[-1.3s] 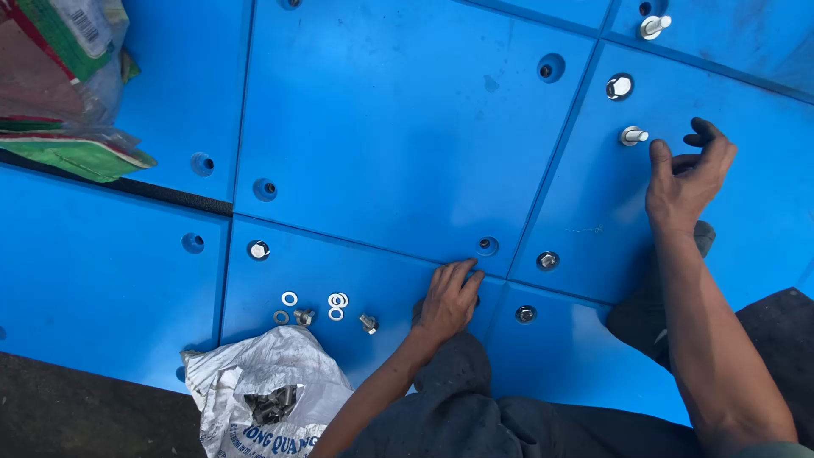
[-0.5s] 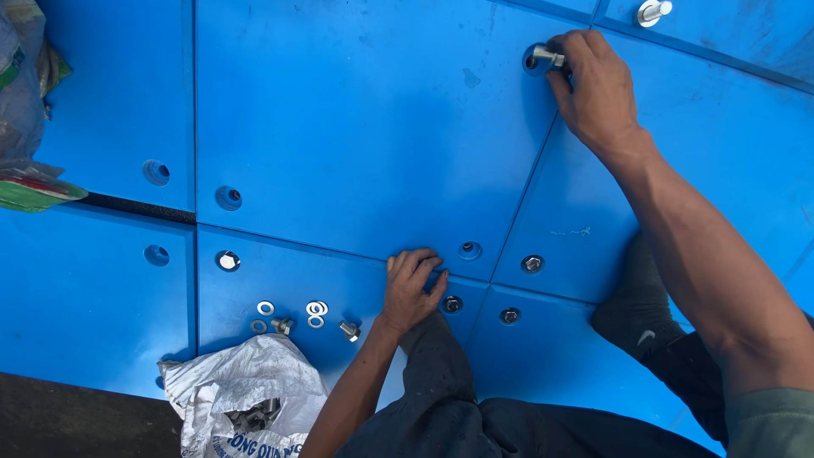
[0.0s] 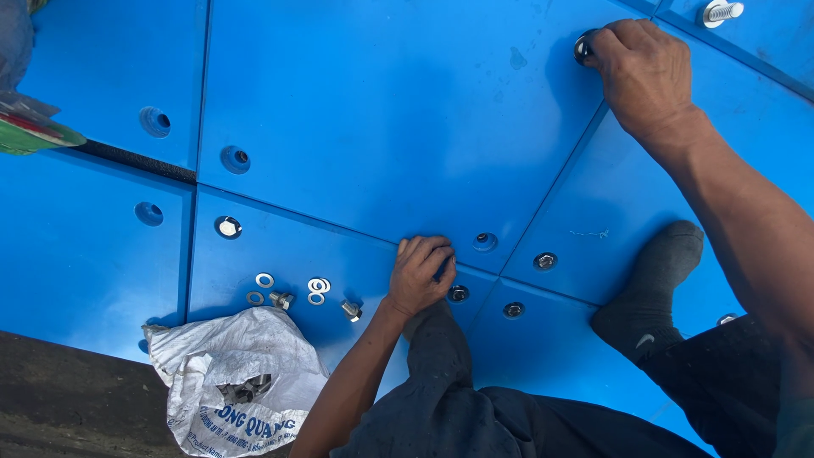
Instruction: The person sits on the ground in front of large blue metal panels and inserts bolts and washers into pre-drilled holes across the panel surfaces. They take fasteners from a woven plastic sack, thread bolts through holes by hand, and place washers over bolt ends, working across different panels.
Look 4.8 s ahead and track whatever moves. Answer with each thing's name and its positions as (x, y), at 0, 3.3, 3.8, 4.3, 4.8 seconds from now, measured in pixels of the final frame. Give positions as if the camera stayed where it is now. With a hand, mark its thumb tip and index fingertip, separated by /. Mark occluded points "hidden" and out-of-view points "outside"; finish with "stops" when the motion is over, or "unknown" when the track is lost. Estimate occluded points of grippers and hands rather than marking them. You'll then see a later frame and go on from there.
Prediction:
silver hex bolt: (351, 310) (351, 310) (351, 310) (352, 296) (388, 287)
flat steel washer: (318, 285) (324, 286) (309, 287) (309, 297) (387, 284)
left hand: (452, 259)/(451, 254) (322, 306)/(302, 295) (299, 301)/(298, 290) (290, 314)/(301, 303) (377, 289)/(379, 272)

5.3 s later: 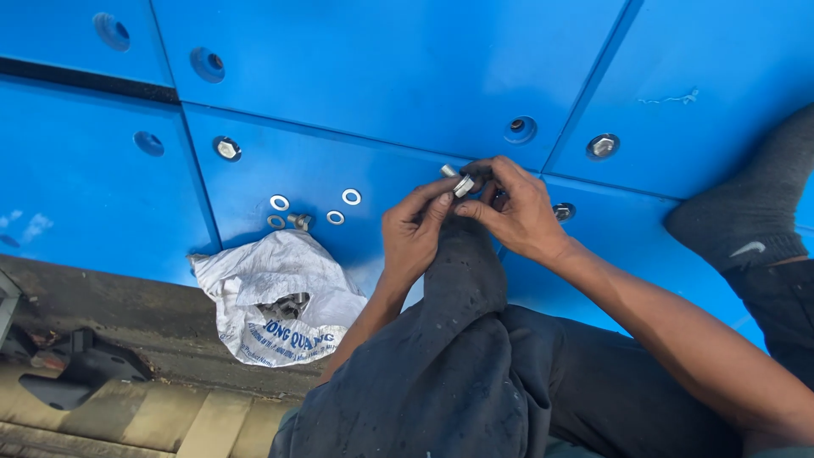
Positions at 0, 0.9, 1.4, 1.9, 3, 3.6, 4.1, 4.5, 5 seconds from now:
silver hex bolt: (458, 181) (436, 195) (458, 160) (330, 147) (167, 80) (191, 106) (208, 89) (221, 77) (201, 101)
flat steel washer: (462, 184) (442, 194) (468, 157) (341, 138) (180, 71) (204, 102) (207, 99) (209, 97) (212, 94)
left hand: (447, 196)/(452, 179) (422, 206)/(401, 182) (362, 229)/(347, 217) (209, 154)/(183, 148) (170, 98)/(172, 113) (178, 107)/(171, 115) (178, 104)/(170, 109) (180, 102)/(175, 106) (184, 102)/(171, 103)
right hand: (458, 208)/(469, 172) (442, 216)/(435, 180) (463, 174)/(462, 138) (346, 153)/(333, 124) (196, 73)/(165, 64) (205, 89)/(194, 98) (231, 76)/(220, 66) (246, 70)/(220, 42) (209, 83)/(204, 73)

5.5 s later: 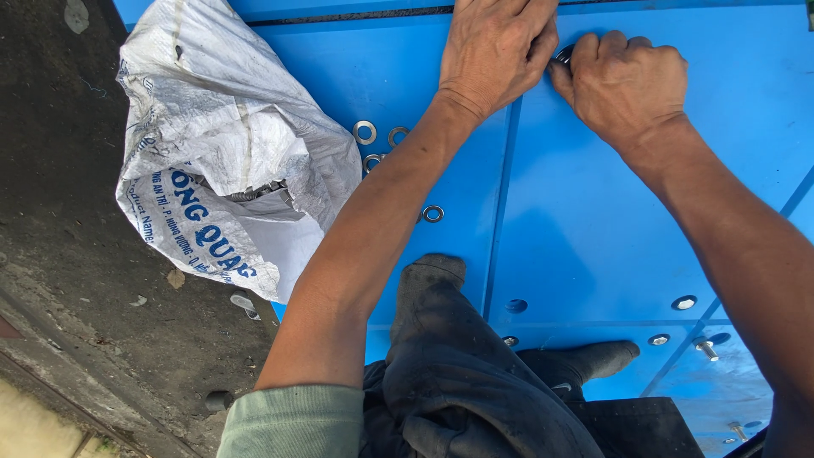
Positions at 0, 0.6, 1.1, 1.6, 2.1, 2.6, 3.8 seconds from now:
left hand: (550, 21)/(553, 5) (548, 17)/(547, 5) (557, 15)/(554, 4) (557, 7)/(549, 2) (558, 14)/(553, 6) (535, 29)/(525, 26) (528, 254)/(533, 238)
right hand: (562, 74)/(606, 82) (573, 85)/(613, 85) (561, 66)/(600, 72) (572, 89)/(603, 65) (573, 75)/(607, 68) (543, 135)/(569, 127) (529, 253)/(533, 226)

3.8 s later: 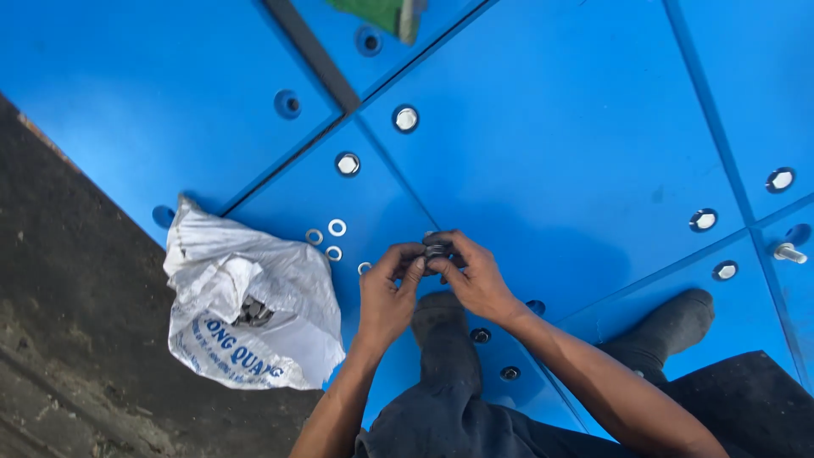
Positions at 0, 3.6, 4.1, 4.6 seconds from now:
silver hex bolt: (435, 253) (533, 306) stops
right hand: (435, 256)/(431, 235) (535, 315)/(553, 310) (526, 315)/(550, 318) (547, 319)/(548, 308)

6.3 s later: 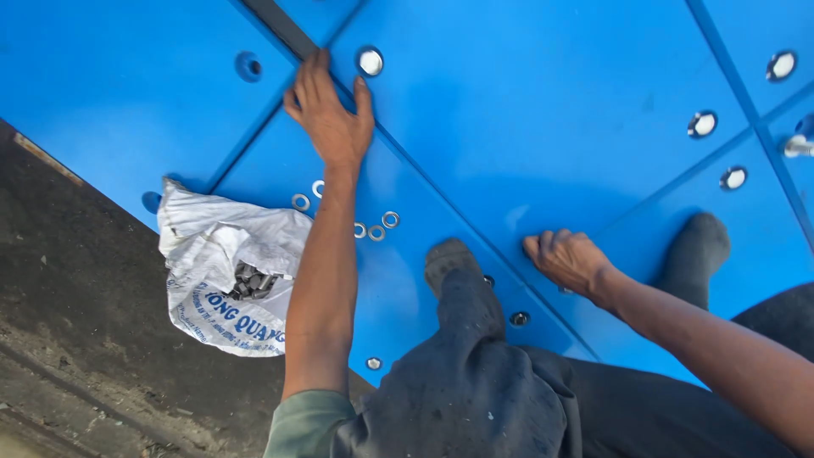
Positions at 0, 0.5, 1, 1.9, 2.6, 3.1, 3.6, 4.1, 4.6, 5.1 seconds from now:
silver hex bolt: hidden hidden hidden hidden hidden hidden hidden hidden (284, 230) (475, 53)
flat steel washer: (389, 219) (389, 219) (389, 219) (389, 219) (389, 219) (387, 205) (432, 135) (456, 101) (474, 65) (490, 41)
white woven sack with blue lettering: (232, 274) (232, 274) (232, 274) (232, 274) (232, 274) (232, 274) (234, 268) (239, 280) (217, 218) (217, 218)
left hand: (360, 80)/(321, 52) (360, 85)/(324, 56) (357, 87)/(322, 57) (322, 154)/(307, 131) (378, 275)/(363, 275) (273, 303)/(253, 300) (276, 256)/(249, 256) (276, 273)/(241, 268) (276, 235)/(273, 242) (456, 36)/(458, 41)
right hand: (555, 268)/(550, 245) (544, 250)/(552, 249) (544, 248)/(549, 239) (560, 60)/(555, 53) (401, 203)/(389, 200) (380, 218)/(373, 206) (424, 119)/(427, 129) (460, 83)/(460, 94) (477, 13)/(464, 52) outside/(463, 14)

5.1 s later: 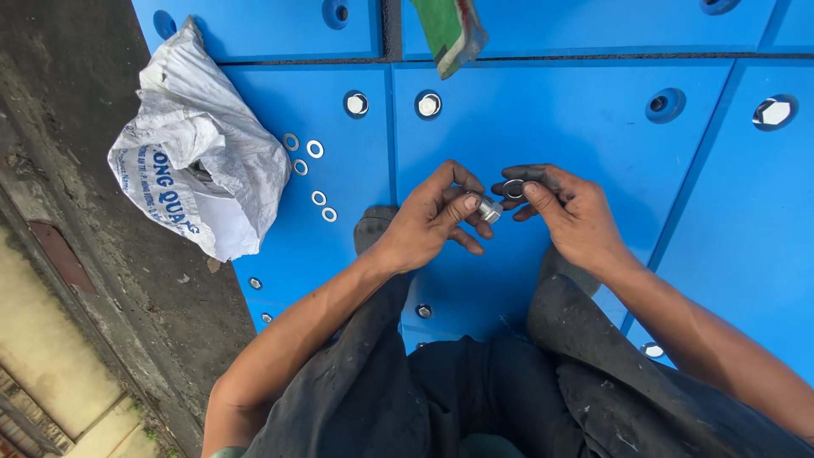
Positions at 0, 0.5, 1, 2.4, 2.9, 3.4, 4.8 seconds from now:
silver hex bolt: (485, 209) (504, 214) (589, 168) hidden (544, 127) stops
flat steel washer: (514, 190) (505, 203) (583, 175) hidden hidden hidden hidden
white woven sack with blue lettering: (200, 153) (200, 153) (200, 153) (174, 147) (170, 134) (206, 162) (211, 178)
green printed woven sack: (449, 31) (449, 31) (449, 31) outside outside outside outside
left hand: (475, 201)/(479, 195) (500, 199)/(489, 195) (500, 205)/(502, 195) (177, 47)/(154, 44) (175, 46)/(161, 62) (166, 88)/(160, 110) (159, 42)/(151, 55)
right hand: (523, 185)/(505, 172) (514, 212)/(507, 188) (576, 201)/(576, 181) outside unknown

